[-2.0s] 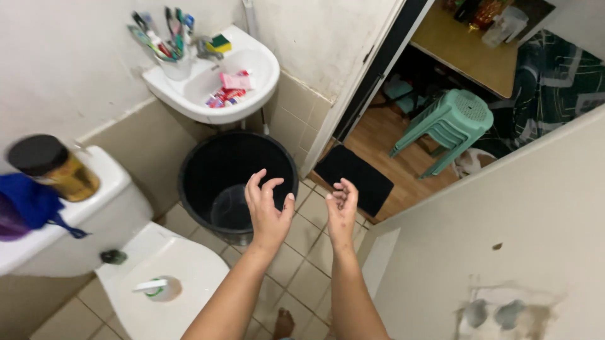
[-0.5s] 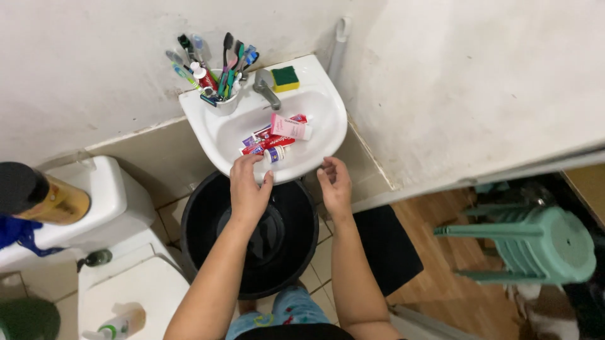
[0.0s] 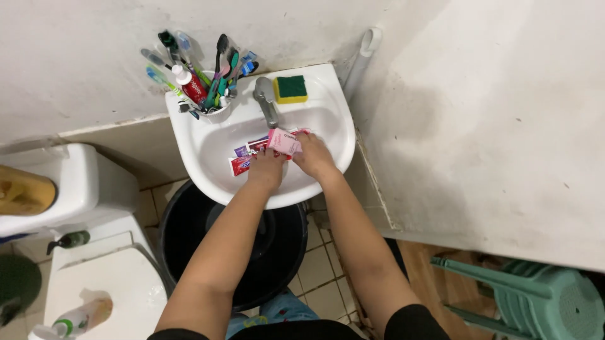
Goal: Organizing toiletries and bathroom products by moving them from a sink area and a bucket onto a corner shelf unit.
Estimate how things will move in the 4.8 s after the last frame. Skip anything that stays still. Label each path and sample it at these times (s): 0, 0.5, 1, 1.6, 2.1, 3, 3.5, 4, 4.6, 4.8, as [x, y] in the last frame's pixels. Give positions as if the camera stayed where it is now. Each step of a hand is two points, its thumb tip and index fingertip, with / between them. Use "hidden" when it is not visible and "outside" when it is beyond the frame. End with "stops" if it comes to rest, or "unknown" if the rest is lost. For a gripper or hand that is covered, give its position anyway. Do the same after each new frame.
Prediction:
bunch of toothpaste tubes: [259, 151] [259, 151] [259, 151] [280, 159] [279, 171] [273, 172] [156, 274] outside outside outside
pink cream tubes: [285, 143] [280, 156] [267, 148] [251, 154] [243, 151] [187, 174] [68, 297] outside outside outside
small white jar with purple label: [259, 175] [265, 175] [269, 176] [265, 174] [262, 173] [211, 203] [102, 322] outside outside outside
left hand: [277, 170]/[282, 158] [271, 181]/[271, 166] [272, 151]/[272, 150] [251, 153]/[247, 154] [246, 152]/[242, 153] [186, 178]/[182, 181] [60, 311]/[59, 311] outside outside outside
right hand: [295, 158]/[297, 137] [293, 168]/[293, 156] [277, 155]/[272, 151] [292, 173]/[285, 143] [287, 185]/[282, 163] [275, 178]/[265, 164] [155, 277]/[153, 264] outside outside outside

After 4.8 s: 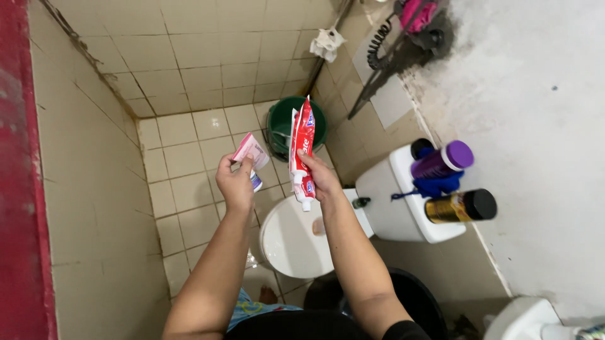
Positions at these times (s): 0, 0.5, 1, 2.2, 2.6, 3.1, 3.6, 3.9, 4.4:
bunch of toothpaste tubes: [303, 152] [250, 90] [238, 51] outside outside outside outside outside outside
pink cream tubes: [251, 152] [193, 102] [197, 56] outside outside outside outside outside outside
small white jar with purple label: [255, 182] [198, 129] [195, 81] outside outside outside outside outside outside
left hand: [248, 154]/[244, 155] [190, 104]/[187, 104] [192, 56]/[193, 59] outside outside outside outside outside outside
right hand: [299, 150]/[294, 152] [257, 86]/[244, 92] [244, 54]/[240, 63] outside/[264, 0] outside outside outside outside outside

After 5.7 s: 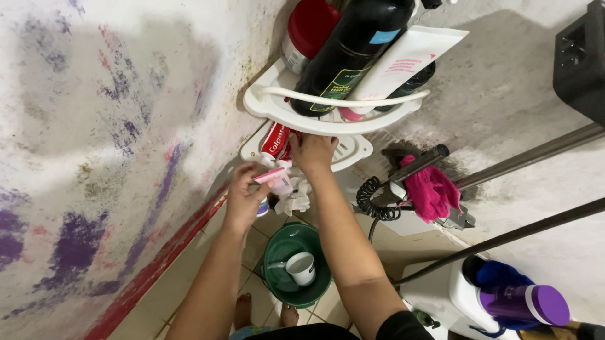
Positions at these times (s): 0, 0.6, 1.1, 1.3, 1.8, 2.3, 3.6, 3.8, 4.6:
bunch of toothpaste tubes: [281, 143] [282, 146] [303, 160] stops
pink cream tubes: [276, 180] [275, 182] [313, 169] [336, 150] hidden hidden [368, 143] [367, 138] [437, 137]
small white jar with purple label: [262, 208] [260, 208] [291, 197] [306, 181] [308, 168] hidden [280, 140] [267, 70] [277, 77]
left hand: [272, 182]/[261, 166] [271, 183]/[268, 176] [309, 173]/[303, 158] [322, 156]/[310, 143] [321, 149]/[306, 135] [342, 154]/[330, 128] [287, 155]/[284, 115] [277, 84]/[264, 43] [291, 83]/[271, 47]
right hand: [291, 136]/[303, 128] [301, 153]/[305, 138] [314, 183]/[308, 166] [334, 160]/[332, 151] [336, 132]/[334, 118] [330, 138]/[331, 124] [363, 157]/[368, 138] [354, 153]/[365, 126] [425, 147]/[441, 129]

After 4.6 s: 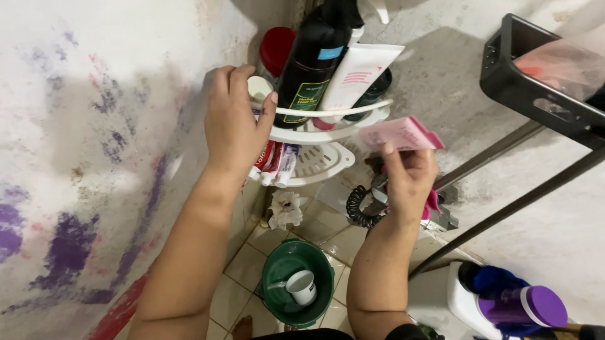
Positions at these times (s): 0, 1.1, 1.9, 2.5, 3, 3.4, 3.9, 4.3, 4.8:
pink cream tubes: [399, 136] [372, 103] [329, 90] [318, 84] [318, 85] [315, 93] stops
left hand: [271, 98]/[252, 71] [302, 105]/[284, 55] [292, 103]/[283, 48] [302, 101]/[295, 86] [296, 100]/[308, 54] [291, 107]/[304, 68] [311, 153]/[303, 126] [323, 165]/[312, 140] [274, 177]/[255, 153]
right hand: [387, 145]/[400, 129] [373, 116]/[379, 97] [337, 98]/[338, 83] [340, 97]/[350, 57] [341, 99]/[346, 57] [339, 106]/[340, 69] [356, 151]/[372, 126] [377, 169]/[395, 148] [307, 191]/[311, 166]

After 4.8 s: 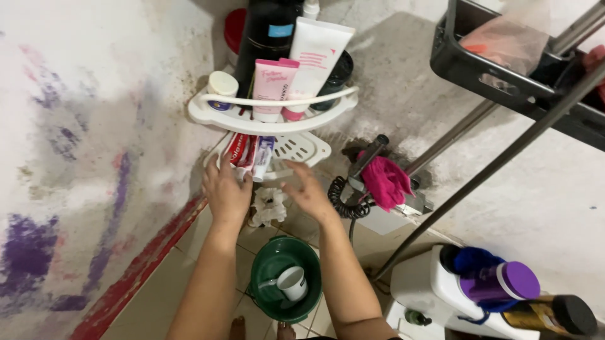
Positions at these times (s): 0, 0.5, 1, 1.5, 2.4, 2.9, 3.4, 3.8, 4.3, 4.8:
left hand: [248, 174]/[227, 151] [250, 183]/[234, 161] [254, 182]/[238, 160] [292, 189]/[283, 167] [325, 190]/[319, 172] [337, 194]/[332, 176] [294, 159]/[282, 139] [321, 124]/[317, 92] [314, 113]/[309, 85] [298, 92]/[274, 58]
right hand: [283, 185]/[285, 161] [260, 176]/[265, 156] [272, 178]/[280, 153] [299, 192]/[306, 171] [329, 197]/[339, 180] [348, 199]/[353, 186] [332, 161]/[338, 147] [337, 87]/[364, 50] [340, 89]/[353, 54] [327, 61]/[333, 38]

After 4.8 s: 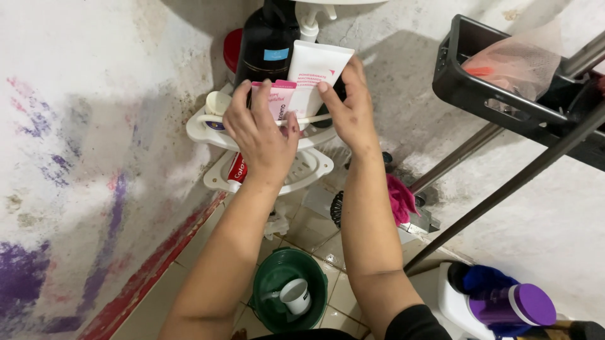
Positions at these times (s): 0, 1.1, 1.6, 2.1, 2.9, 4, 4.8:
bunch of toothpaste tubes: [238, 170] [238, 170] [238, 170] [238, 170] [238, 170] [254, 173] [266, 176]
small white jar with purple label: [217, 109] [217, 109] [224, 120] [227, 118] stops
left hand: [292, 113]/[267, 83] [240, 128]/[212, 102] [232, 130]/[201, 106] [231, 138]/[221, 117] [240, 141]/[214, 112] [256, 199]/[240, 179] [269, 207]/[254, 184]
right hand: [321, 84]/[327, 61] [324, 104]/[346, 75] [281, 145]/[287, 127] [279, 147]/[285, 131] [296, 142]/[312, 115] [266, 202]/[269, 178] [281, 199]/[288, 177]

